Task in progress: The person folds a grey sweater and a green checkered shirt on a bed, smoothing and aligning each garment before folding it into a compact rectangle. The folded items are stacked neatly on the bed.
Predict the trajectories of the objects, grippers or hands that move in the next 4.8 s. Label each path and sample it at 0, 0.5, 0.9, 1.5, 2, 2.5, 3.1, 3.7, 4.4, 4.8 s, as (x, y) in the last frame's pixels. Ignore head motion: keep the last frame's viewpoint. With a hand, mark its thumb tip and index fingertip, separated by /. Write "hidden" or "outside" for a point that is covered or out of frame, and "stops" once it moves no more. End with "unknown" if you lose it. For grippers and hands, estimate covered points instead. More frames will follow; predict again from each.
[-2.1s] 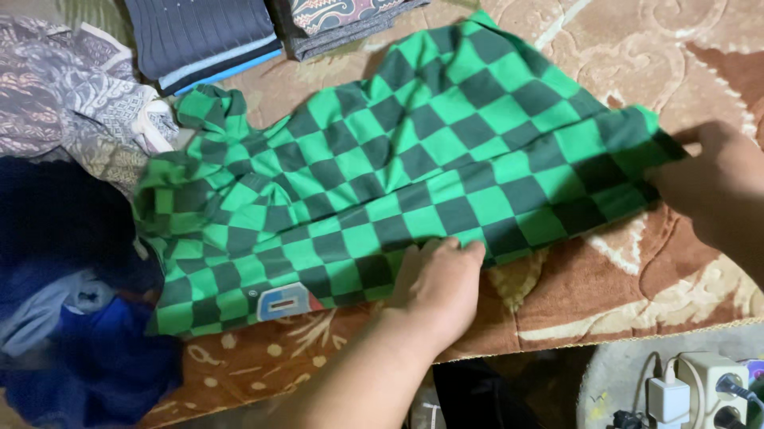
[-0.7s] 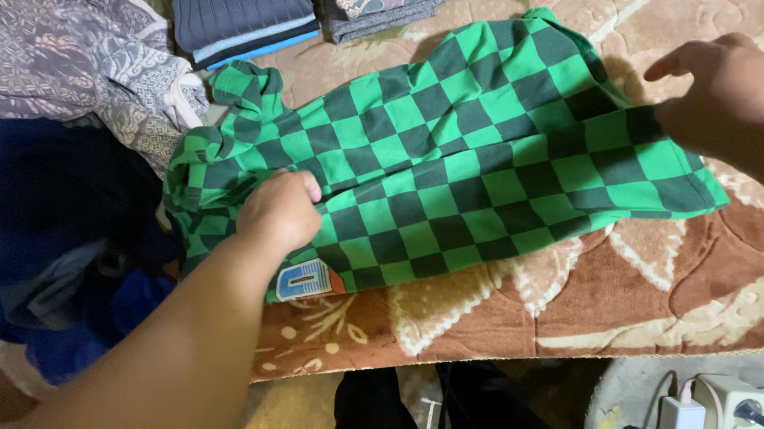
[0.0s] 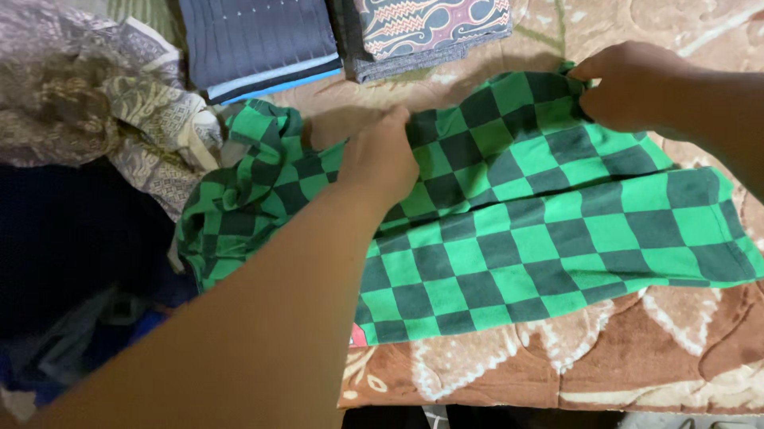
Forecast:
green checkered shirt: (466, 214) (483, 199) (482, 196) (482, 196) (482, 190) (506, 197) (491, 224) (505, 213) (462, 180) (493, 208)
left hand: (396, 153)/(405, 125) (388, 118)/(397, 95) (423, 114)/(416, 95) (439, 108)/(434, 92) (465, 98)/(467, 85) (515, 87)/(515, 85) (602, 71)/(596, 77) (623, 53)/(625, 44) (564, 195)/(561, 178) (486, 216)/(484, 201)
right hand: (600, 105)/(577, 88) (672, 22)/(669, 28) (632, 13)/(638, 28) (645, 17)/(631, 25) (652, 22)/(648, 19) (679, 64)/(678, 49) (639, 186)/(663, 185) (677, 208)/(666, 216) (745, 217)/outside (731, 196)/(730, 187)

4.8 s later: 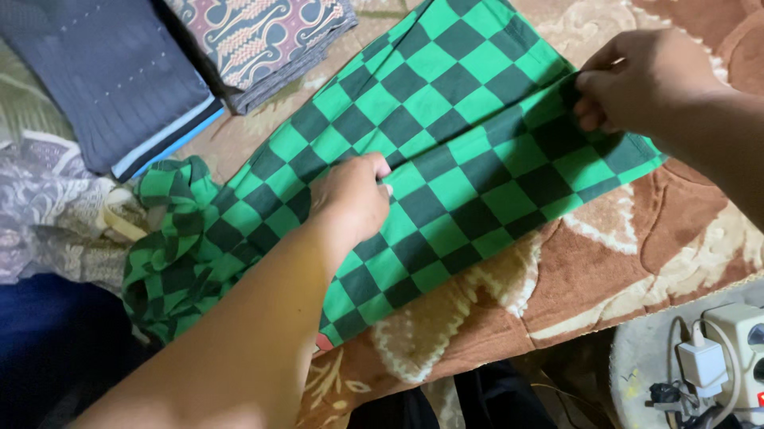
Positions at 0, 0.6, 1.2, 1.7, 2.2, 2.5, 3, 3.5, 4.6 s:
green checkered shirt: (394, 179) (368, 195) (356, 220) (291, 240) (250, 267) (262, 259) (222, 251) (233, 281) (224, 293)
left hand: (390, 189)/(384, 176) (419, 272)/(427, 259) (318, 333)/(307, 321) (197, 409)/(160, 411) (189, 416)/(182, 411) outside/(175, 418) (151, 353)/(197, 338) (167, 358)/(173, 359) (167, 370)/(123, 337)
right hand: (580, 81)/(580, 74) (604, 156)/(616, 143) (397, 259)/(386, 248) (312, 311)/(294, 291) (284, 357)/(245, 302) (271, 344)/(257, 305) (221, 283)/(227, 271) (252, 329)/(256, 324) (183, 315)/(190, 301)

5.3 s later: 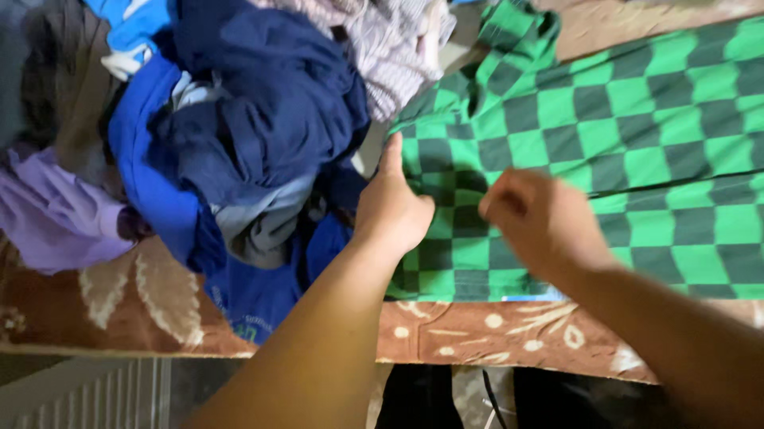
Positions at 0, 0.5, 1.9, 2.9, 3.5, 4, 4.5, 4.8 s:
green checkered shirt: (591, 161) (637, 166) (624, 153) (694, 217) (744, 217) outside outside (672, 252)
left hand: (423, 201)/(386, 134) (488, 134)/(450, 93) (432, 168)/(421, 164) (493, 170)/(505, 170) (512, 217)/(510, 212) (502, 223)/(493, 213) (479, 213)/(472, 208) (431, 261)/(417, 252)
right hand: (490, 206)/(491, 205) (506, 234)/(503, 224) (592, 189)/(597, 179) (727, 103)/(717, 106) outside outside outside outside

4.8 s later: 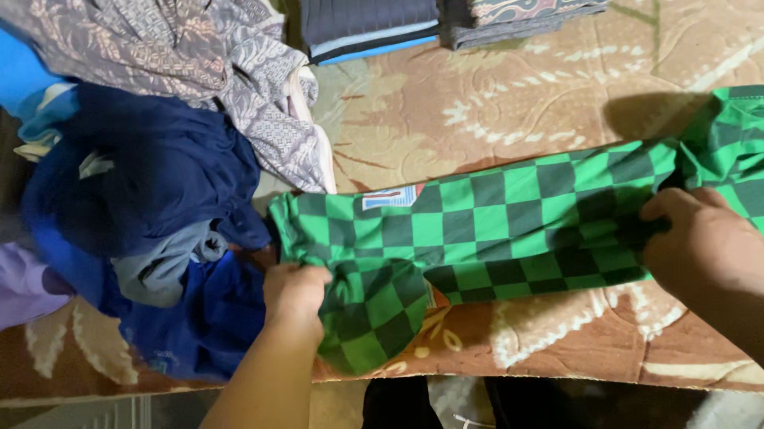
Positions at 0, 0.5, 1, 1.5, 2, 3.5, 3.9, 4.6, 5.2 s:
green checkered shirt: (525, 226) (504, 223) (528, 228) (544, 208) (578, 207) (554, 205) (566, 216) (472, 216) (444, 215)
left hand: (329, 264)/(322, 258) (285, 252)/(260, 242) (461, 280)/(467, 242) (582, 253)/(586, 242) (601, 265)/(615, 242) (593, 265)/(585, 232) (450, 285)/(449, 259) (305, 212)/(281, 212) (293, 216)/(285, 201)
right hand: (653, 238)/(653, 212) (637, 224)/(643, 216) (701, 212)/(715, 195) outside outside outside (590, 241)/(570, 224) (396, 260)/(376, 206) (357, 285)/(337, 234)

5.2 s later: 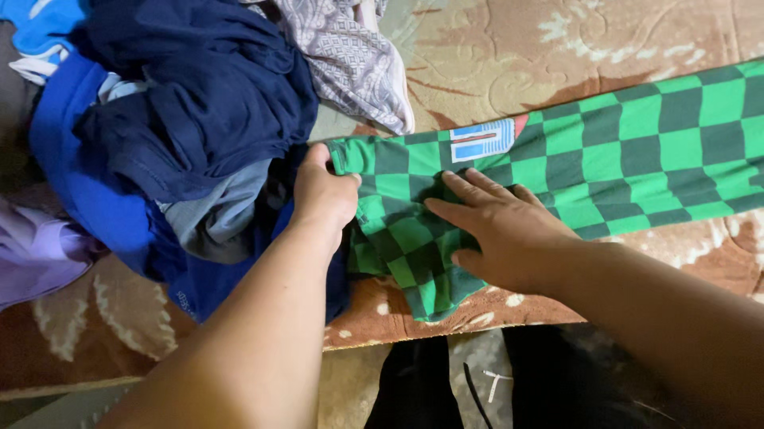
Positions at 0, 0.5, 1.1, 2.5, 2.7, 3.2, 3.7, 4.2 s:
green checkered shirt: (573, 167) (586, 176) (591, 183) (590, 198) (591, 194) (596, 177) (565, 159) (568, 155)
left hand: (360, 174)/(347, 156) (381, 230)/(340, 185) (410, 263)/(355, 240) (402, 301)/(420, 262) (405, 297)/(412, 256) (406, 233)/(399, 204) (381, 214)/(369, 191) (378, 165)/(367, 156)
right hand: (457, 253)/(426, 193) (511, 246)/(534, 227) (525, 248)/(530, 227) (511, 260)/(519, 238) (537, 249)/(528, 234) (541, 221)/(533, 203) (511, 174)/(521, 154) (500, 174)/(493, 158)

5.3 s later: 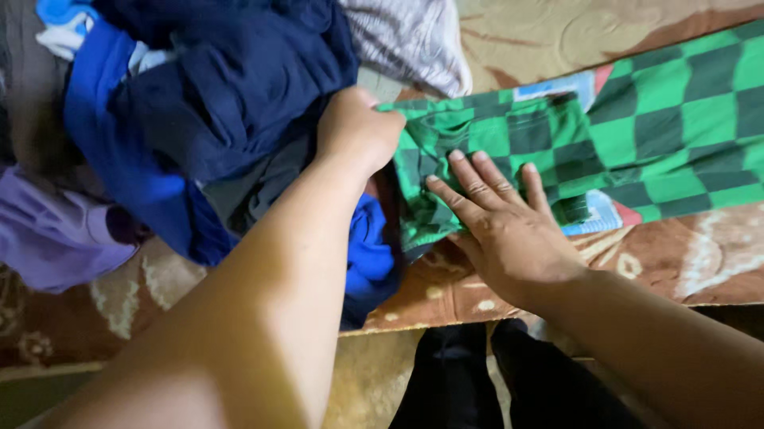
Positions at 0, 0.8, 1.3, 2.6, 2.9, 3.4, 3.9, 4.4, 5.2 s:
green checkered shirt: (603, 143) outside outside outside outside outside outside outside outside
left hand: (397, 117)/(382, 119) outside/(688, 17) outside outside outside outside outside outside outside
right hand: (451, 238)/(433, 176) outside/(703, 48) outside outside outside outside outside outside outside

